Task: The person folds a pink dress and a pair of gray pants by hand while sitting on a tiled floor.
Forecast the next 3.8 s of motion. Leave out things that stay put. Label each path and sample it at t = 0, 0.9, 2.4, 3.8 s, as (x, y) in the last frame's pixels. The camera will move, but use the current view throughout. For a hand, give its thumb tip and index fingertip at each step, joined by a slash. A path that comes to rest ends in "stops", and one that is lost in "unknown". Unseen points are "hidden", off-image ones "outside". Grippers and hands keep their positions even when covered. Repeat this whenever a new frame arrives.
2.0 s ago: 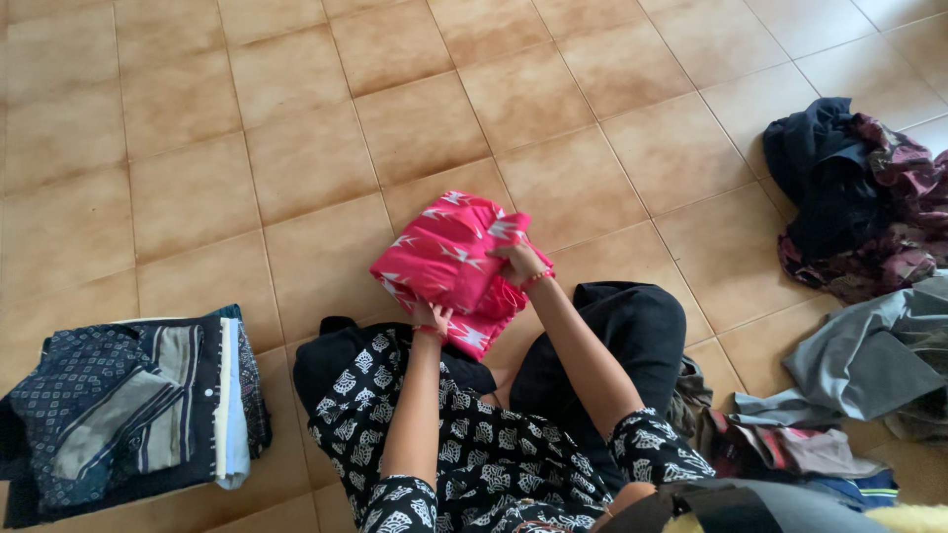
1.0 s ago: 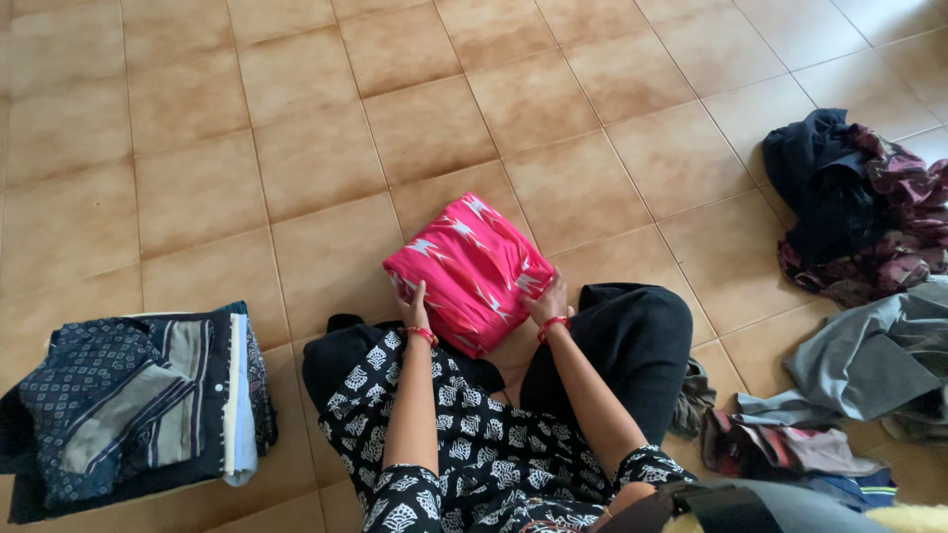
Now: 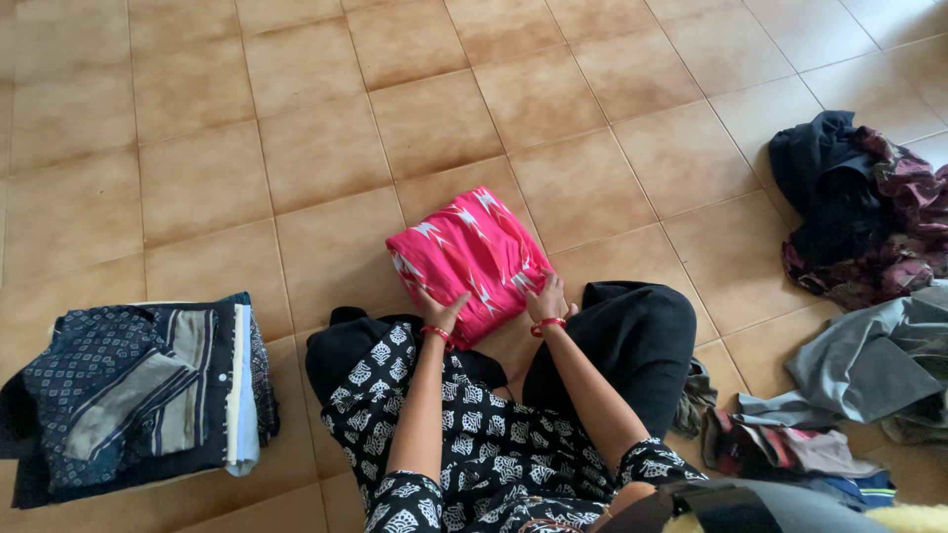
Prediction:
pink patterned dress: (470, 265) (470, 266) outside (30, 389)
left hand: (469, 291)/(415, 271) (462, 291)/(403, 295) (52, 446)/(17, 469) (82, 365)/(1, 368)
right hand: (529, 286)/(542, 261) (516, 272)/(553, 251) (135, 335)/(132, 325) (140, 441)/(129, 358)

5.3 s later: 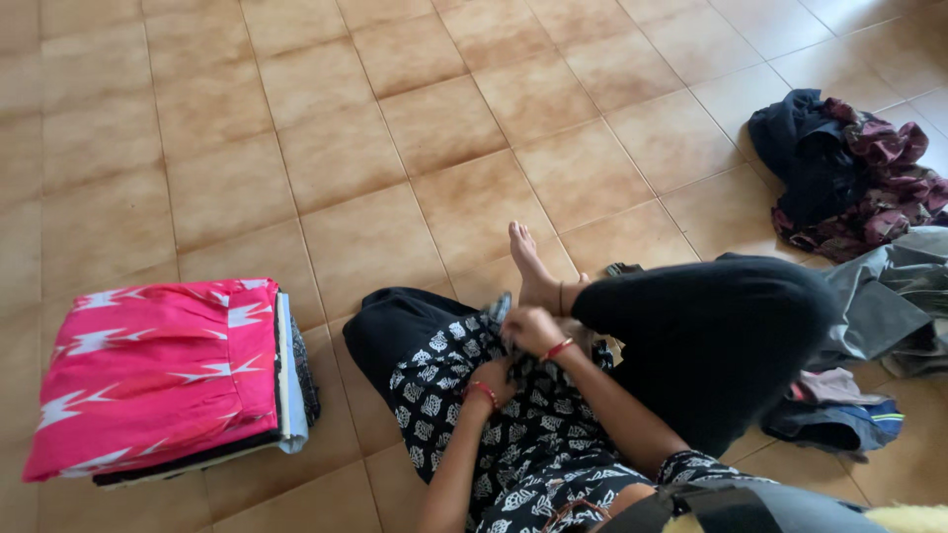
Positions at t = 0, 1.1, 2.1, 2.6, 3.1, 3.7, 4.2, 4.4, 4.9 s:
gray pants: (881, 303) (881, 303) (881, 303) (860, 277) (830, 255) (684, 271) (680, 259) (590, 219) (478, 242)
left hand: (514, 381)/(519, 360) (568, 254)/(573, 243) (497, 268)/(492, 274) (512, 244)/(513, 242) (674, 257)/(682, 237) (619, 303)/(622, 299) (630, 265)/(633, 261) (547, 213)/(546, 207) (439, 221)/(419, 211)
right hand: (511, 327)/(508, 327) (644, 272)/(668, 248) (652, 264)/(674, 253) (784, 286)/(795, 289) (675, 256)/(679, 241) (614, 322)/(609, 338) (612, 326)/(590, 345) (643, 274)/(611, 276) (637, 235)/(630, 238)

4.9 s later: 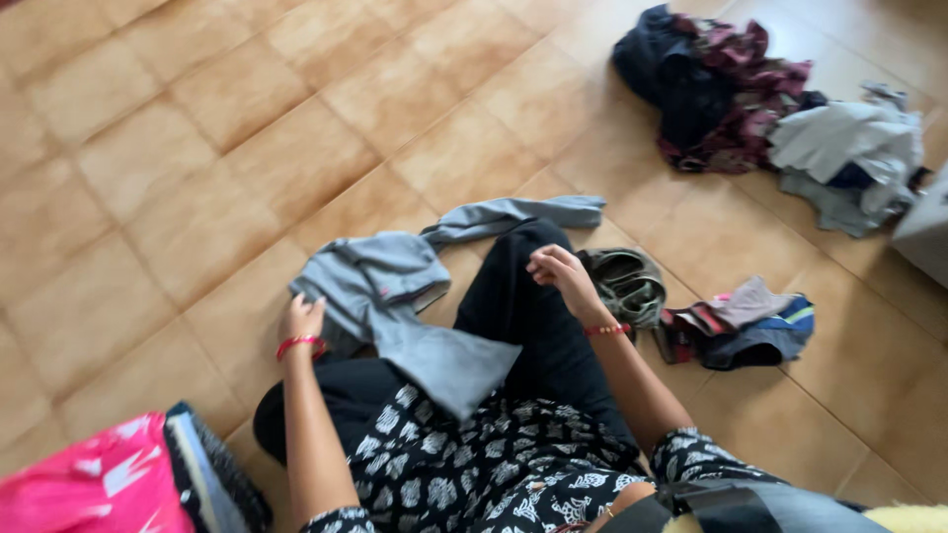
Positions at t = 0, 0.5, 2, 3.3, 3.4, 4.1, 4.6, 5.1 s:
gray pants: (388, 289) (377, 302) (380, 298) (367, 301) stops
left hand: (328, 294)/(304, 287) (382, 338)/(349, 300) (372, 357)/(348, 323) (378, 322)/(371, 313) (381, 323)/(372, 313) (390, 328)/(380, 314) (393, 327)/(384, 317) (378, 320)/(378, 319)
right hand: (539, 256)/(533, 260) (427, 313)/(419, 296) (445, 304)/(426, 282) (406, 317)/(402, 304) (405, 319)/(402, 305) (415, 304)/(414, 293) (407, 318)/(410, 307) (410, 327)/(399, 316)

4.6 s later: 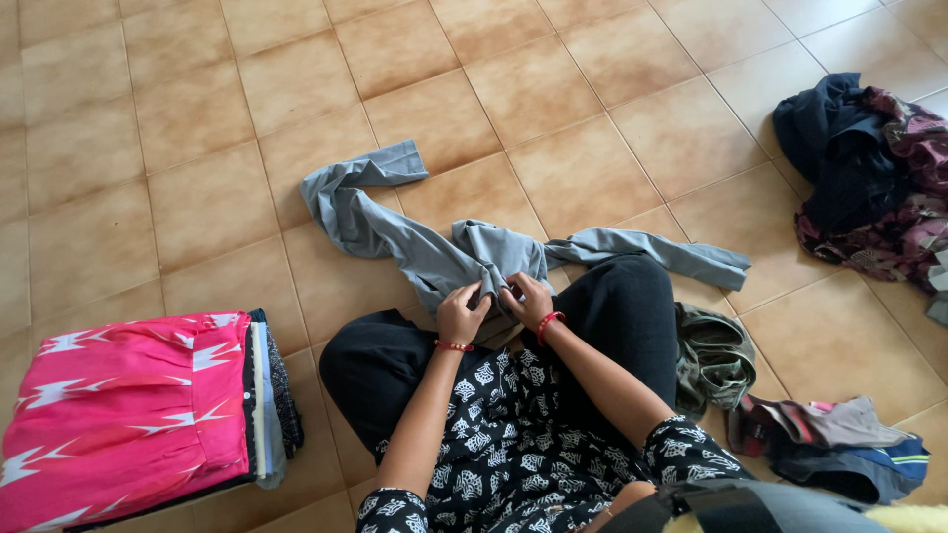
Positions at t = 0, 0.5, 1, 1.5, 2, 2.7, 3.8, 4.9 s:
gray pants: (480, 259) (478, 258) (474, 256) (492, 310) (486, 309) (490, 267) (434, 257) (480, 248)
left hand: (488, 293)/(482, 281) (470, 284)/(470, 283) (471, 281)/(455, 275) (540, 395)/(559, 371) (530, 385)/(557, 357) (368, 279)/(366, 257) (340, 251)/(322, 239) (370, 259)/(353, 244)
right hand: (501, 290)/(507, 281) (503, 299)/(496, 285) (499, 301)/(483, 290) (463, 316)/(449, 300) (487, 267)/(489, 261) (672, 140)/(685, 128) (541, 244)/(545, 228) (626, 189)/(631, 183)

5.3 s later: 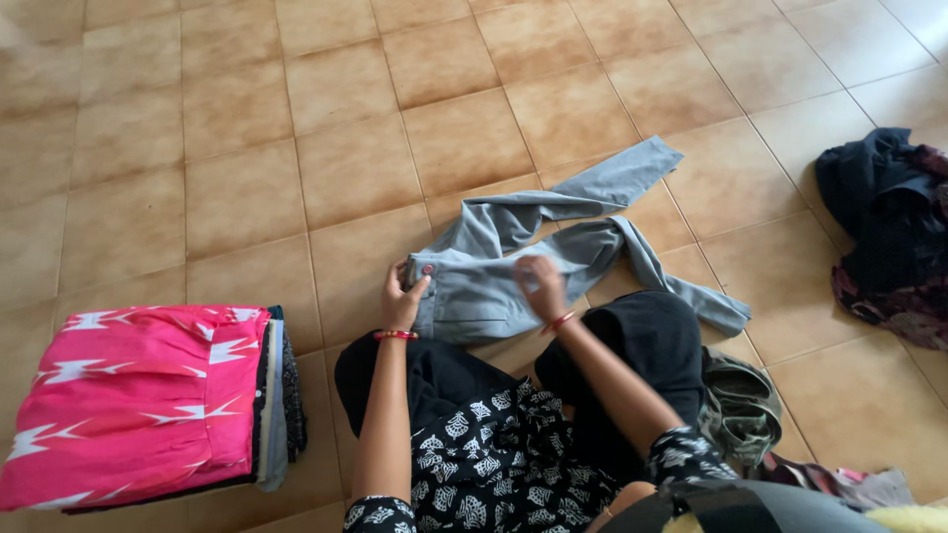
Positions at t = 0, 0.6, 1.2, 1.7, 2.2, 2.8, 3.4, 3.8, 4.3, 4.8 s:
gray pants: (501, 266) (516, 264) (517, 261) (516, 264) (512, 263) (517, 260) (490, 258) (498, 262) (466, 268) (457, 272)
left hand: (427, 277)/(413, 261) (427, 276)/(426, 265) (436, 280)/(430, 265) (435, 285)/(435, 271) (412, 269)/(419, 272) (442, 281)/(426, 266) (372, 259)/(365, 255) (343, 251)/(345, 247) (317, 269)/(326, 266) (300, 289)/(313, 286)
right hand: (521, 273)/(521, 265) (431, 308)/(448, 265) (460, 280)/(469, 274) (457, 278)/(462, 262) (447, 300)/(444, 291) (445, 273)/(449, 265) (579, 256)/(577, 239) (632, 227)/(633, 236) (565, 286)/(561, 285) (559, 286)/(553, 284)

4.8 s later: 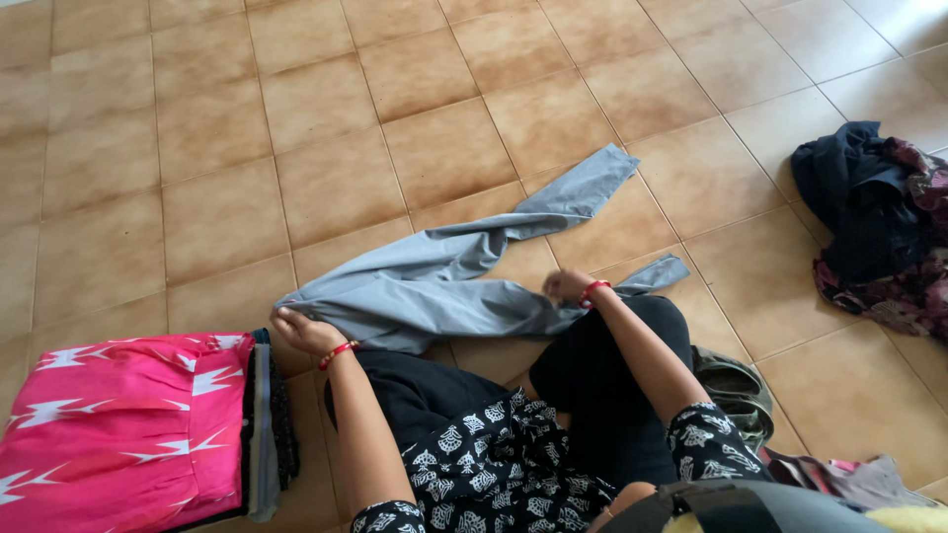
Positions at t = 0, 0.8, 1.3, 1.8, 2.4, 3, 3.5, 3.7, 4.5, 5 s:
gray pants: (440, 286) (464, 278) (468, 289) (467, 292) (465, 297) (464, 302) (459, 303) (458, 304) (462, 310) (455, 302)
left hand: (278, 311)/(292, 307) (264, 320)/(286, 316) (266, 313)/(288, 312) (262, 314)/(285, 312) (264, 313)/(284, 313) (262, 317)/(283, 314) (261, 319)/(281, 312) (261, 317)/(282, 311) (264, 322)/(285, 317) (260, 328)/(280, 320)
right hand: (543, 295)/(537, 293) (615, 182)/(622, 183) (602, 208)/(607, 206) (562, 244)/(561, 243) (559, 247)/(561, 249) (543, 259)/(545, 256) (539, 266)/(538, 259) (539, 267)/(536, 259) (541, 268)/(540, 260) (579, 225)/(581, 223)

